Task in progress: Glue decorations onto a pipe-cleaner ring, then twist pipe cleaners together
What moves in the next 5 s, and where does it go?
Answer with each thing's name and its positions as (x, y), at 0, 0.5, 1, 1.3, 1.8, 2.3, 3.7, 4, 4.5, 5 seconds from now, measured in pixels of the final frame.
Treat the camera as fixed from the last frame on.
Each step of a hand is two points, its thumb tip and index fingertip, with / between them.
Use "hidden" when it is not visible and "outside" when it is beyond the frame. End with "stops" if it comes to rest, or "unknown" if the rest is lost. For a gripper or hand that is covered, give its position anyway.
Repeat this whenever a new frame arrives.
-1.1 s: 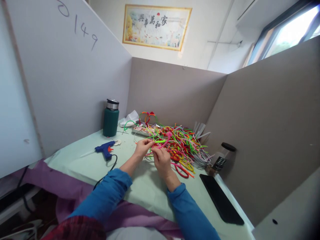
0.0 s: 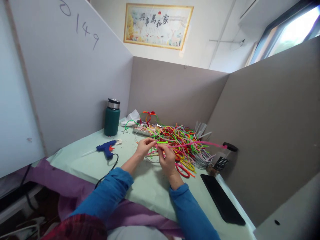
long pink pipe cleaner: (190, 143) (187, 139) (184, 138) (188, 155) (184, 150) (178, 176) (181, 171) (188, 161) (184, 142) (175, 141)
left hand: (157, 142)/(156, 142) (159, 143)/(157, 143) (158, 143)/(157, 144) (156, 141)/(155, 140) (157, 142)/(156, 142) (159, 147)/(159, 146) (158, 147)/(158, 149) (158, 146)/(157, 149) (157, 143)/(157, 146) (157, 143)/(157, 142)

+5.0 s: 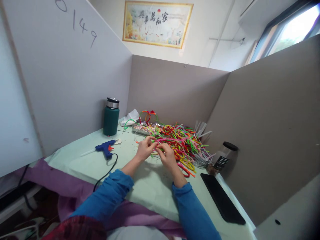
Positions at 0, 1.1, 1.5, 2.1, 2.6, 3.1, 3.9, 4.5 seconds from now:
thin ring wrapped with green pipe cleaner: (159, 148) (160, 147) (159, 140) (159, 140) (159, 140) (158, 140) (159, 142) (161, 145)
long pink pipe cleaner: (175, 140) (169, 141) (171, 142) (178, 139) (180, 138) (185, 147) (175, 165) (193, 148)
left hand: (157, 143)/(157, 142) (159, 148)/(157, 150) (155, 141)/(153, 144) (156, 143)/(155, 145) (156, 142)/(155, 144) (156, 142)/(153, 143) (156, 142)/(153, 143) (160, 148)/(160, 148)
right hand: (158, 148)/(157, 150) (160, 148)/(159, 149) (164, 146)/(163, 146) (162, 144)/(162, 148) (161, 146)/(160, 146) (161, 146)/(159, 148) (156, 150)/(153, 150) (165, 144)/(163, 144)

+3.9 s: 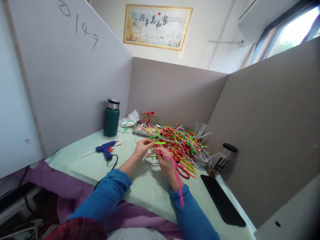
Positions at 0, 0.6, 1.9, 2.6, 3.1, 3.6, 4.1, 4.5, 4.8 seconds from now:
thin ring wrapped with green pipe cleaner: (158, 143) (160, 146) (162, 146) (160, 143) (154, 138) (156, 138) (158, 141) stops
long pink pipe cleaner: (174, 166) (193, 149) (177, 149) (172, 149) (167, 149) (168, 141) stops
left hand: (156, 143)/(153, 144) (160, 149)/(160, 149) (158, 145)/(157, 144) (157, 142)/(155, 146) (152, 139)/(149, 144) (153, 139)/(152, 142) unknown
right hand: (155, 151)/(153, 151) (165, 145)/(162, 145) (162, 148)/(163, 151) (159, 148)/(159, 153) (175, 142)/(168, 147) (158, 145)/(155, 143) (161, 145)/(161, 143) (161, 145)/(163, 146) (160, 144)/(161, 147)

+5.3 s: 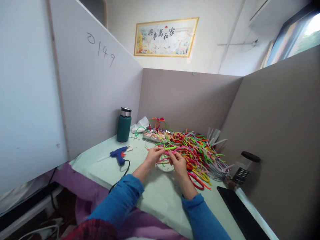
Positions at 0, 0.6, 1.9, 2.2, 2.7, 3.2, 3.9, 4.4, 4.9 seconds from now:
long pink pipe cleaner: (180, 149) (191, 169) (190, 173) (192, 173) (194, 169) (195, 168) (184, 136) (158, 125) (154, 135)
right hand: (170, 152)/(170, 157) (168, 155)/(165, 155) (169, 156)/(166, 156) (170, 156)/(167, 156) (169, 156)/(166, 155) (173, 153)/(171, 153) (173, 153)/(171, 151) (172, 153)/(172, 149) (172, 150)/(171, 154)

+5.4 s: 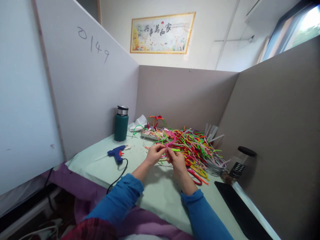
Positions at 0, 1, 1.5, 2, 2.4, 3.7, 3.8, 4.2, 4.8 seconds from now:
long pink pipe cleaner: (173, 138) (167, 129) (175, 132) (167, 144) (168, 145) (165, 147) (166, 147) (165, 145) (171, 147)
left hand: (167, 149)/(167, 150) (167, 147)/(163, 149) (167, 150)/(169, 148) (168, 151)/(169, 152) (167, 151)/(167, 153) (169, 152)/(167, 155) (168, 153)/(166, 156) (167, 149)/(165, 151) (172, 157)/(170, 157)

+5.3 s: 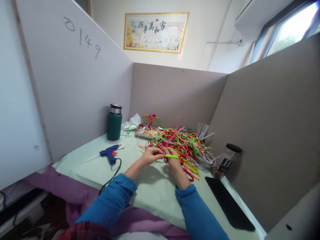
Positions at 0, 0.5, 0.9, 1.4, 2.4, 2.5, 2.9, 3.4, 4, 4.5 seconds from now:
thin ring wrapped with green pipe cleaner: (170, 156) (169, 150) (163, 144) (162, 148) (167, 161) (168, 161) (168, 155) (164, 147) stops
long pink pipe cleaner: (165, 148) (165, 150) (177, 160) (169, 169) (170, 149) (170, 149) (171, 148) (176, 147) (171, 150) (180, 157)
left hand: (165, 156)/(165, 156) (162, 149)/(163, 150) (158, 144)/(157, 148) (158, 148)/(158, 149) (163, 155)/(160, 158) (163, 155)/(160, 157) (163, 152)/(162, 151) (159, 146)/(157, 149) (159, 147)/(155, 150) (160, 148)/(155, 152)
right hand: (165, 148)/(165, 152) (167, 147)/(168, 148) (162, 149)/(161, 151) (161, 152)/(159, 152) (168, 147)/(167, 152) (167, 147)/(167, 153) (163, 150)/(165, 155) (162, 150)/(162, 155) (166, 148)/(163, 155) (164, 149)/(161, 155)

